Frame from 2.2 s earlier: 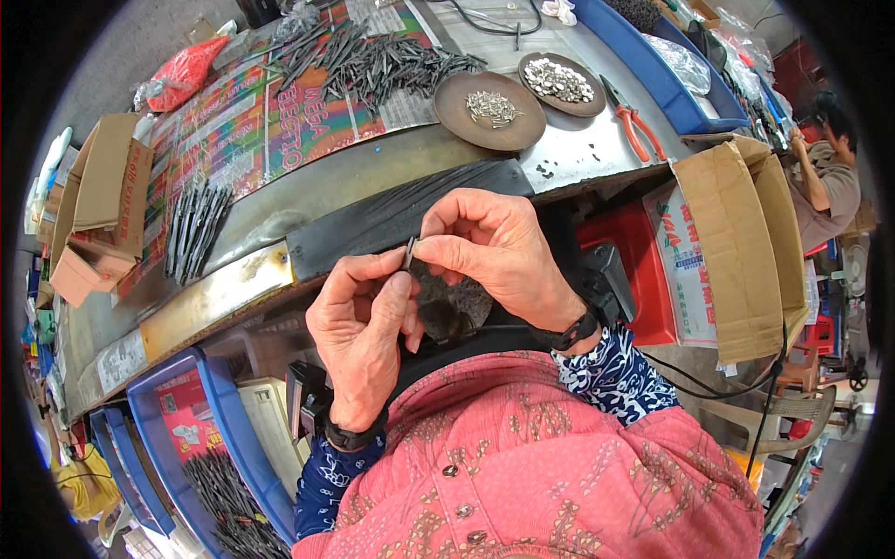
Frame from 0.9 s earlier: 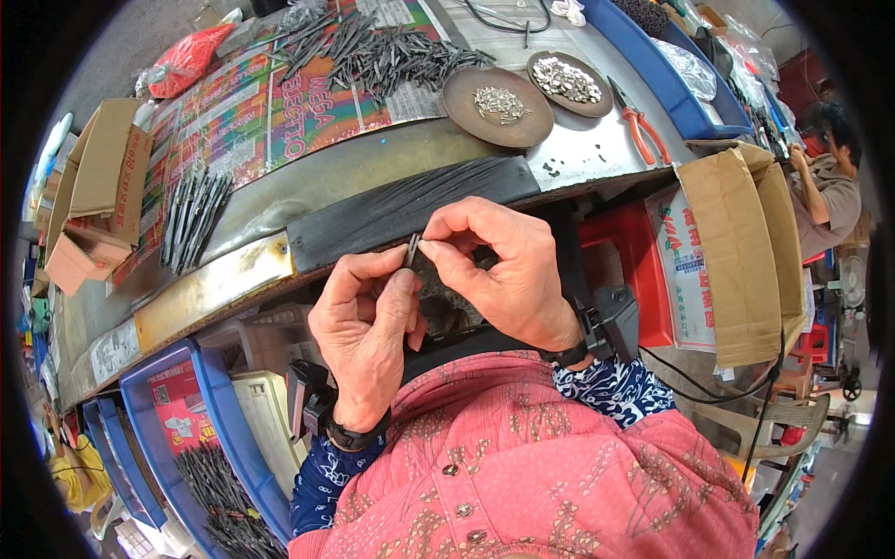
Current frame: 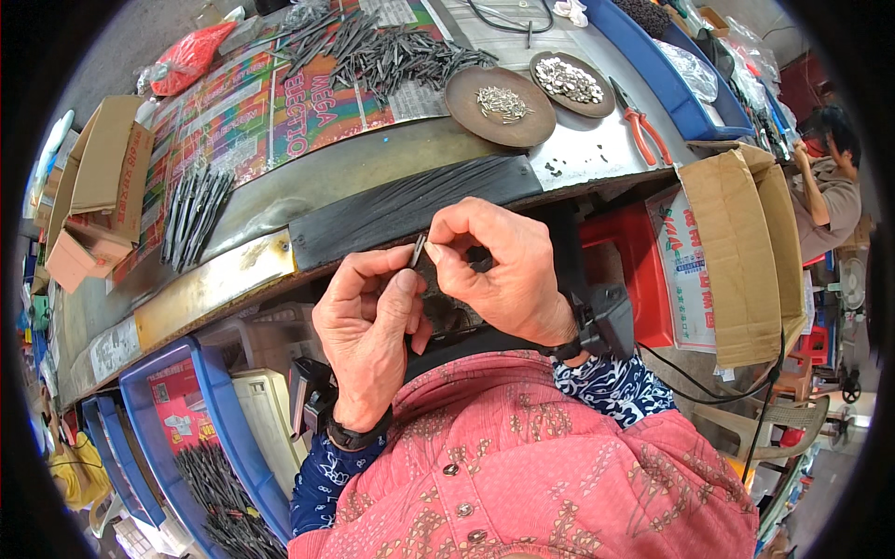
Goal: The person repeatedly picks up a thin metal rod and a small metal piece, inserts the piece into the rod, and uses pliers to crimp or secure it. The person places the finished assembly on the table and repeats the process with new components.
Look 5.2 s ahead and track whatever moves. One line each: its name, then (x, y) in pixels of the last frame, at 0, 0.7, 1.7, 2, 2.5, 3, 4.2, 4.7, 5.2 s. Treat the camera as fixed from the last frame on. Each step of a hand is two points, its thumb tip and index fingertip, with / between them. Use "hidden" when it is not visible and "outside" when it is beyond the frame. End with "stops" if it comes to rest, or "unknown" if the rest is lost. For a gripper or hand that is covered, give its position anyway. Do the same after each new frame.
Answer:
thin dark metal rod: (416, 251) (417, 249) (408, 252) (413, 255) (410, 256) (413, 253) (400, 250) (390, 245) (388, 236)
right hand: (434, 245)/(438, 234) (434, 240)/(439, 232) (428, 246)/(429, 239) (424, 243)/(425, 231) (423, 250)/(414, 236) (426, 247)/(423, 248) (466, 211)/(465, 208) (517, 155)/(521, 151) (513, 145)/(518, 139)

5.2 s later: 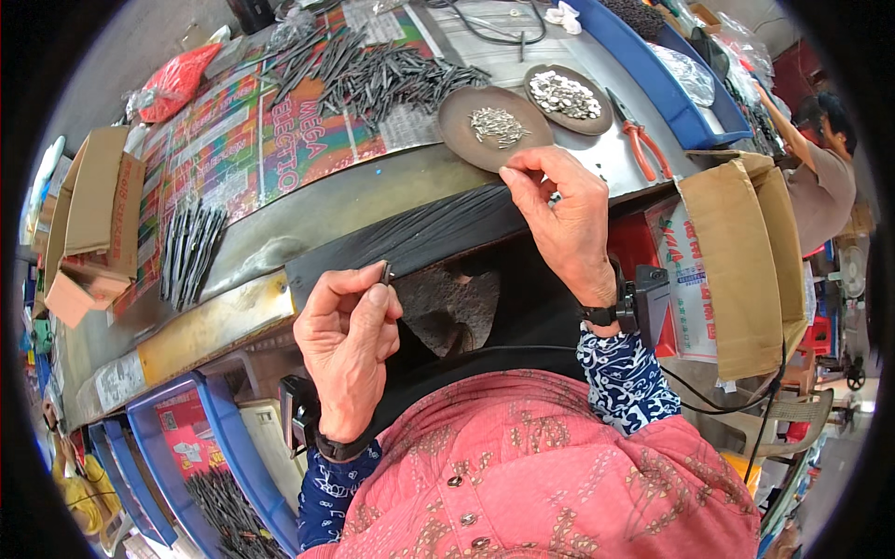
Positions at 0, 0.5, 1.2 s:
right hand: (510, 172)/(515, 165) (510, 176)/(514, 172) (565, 136)/(574, 115)

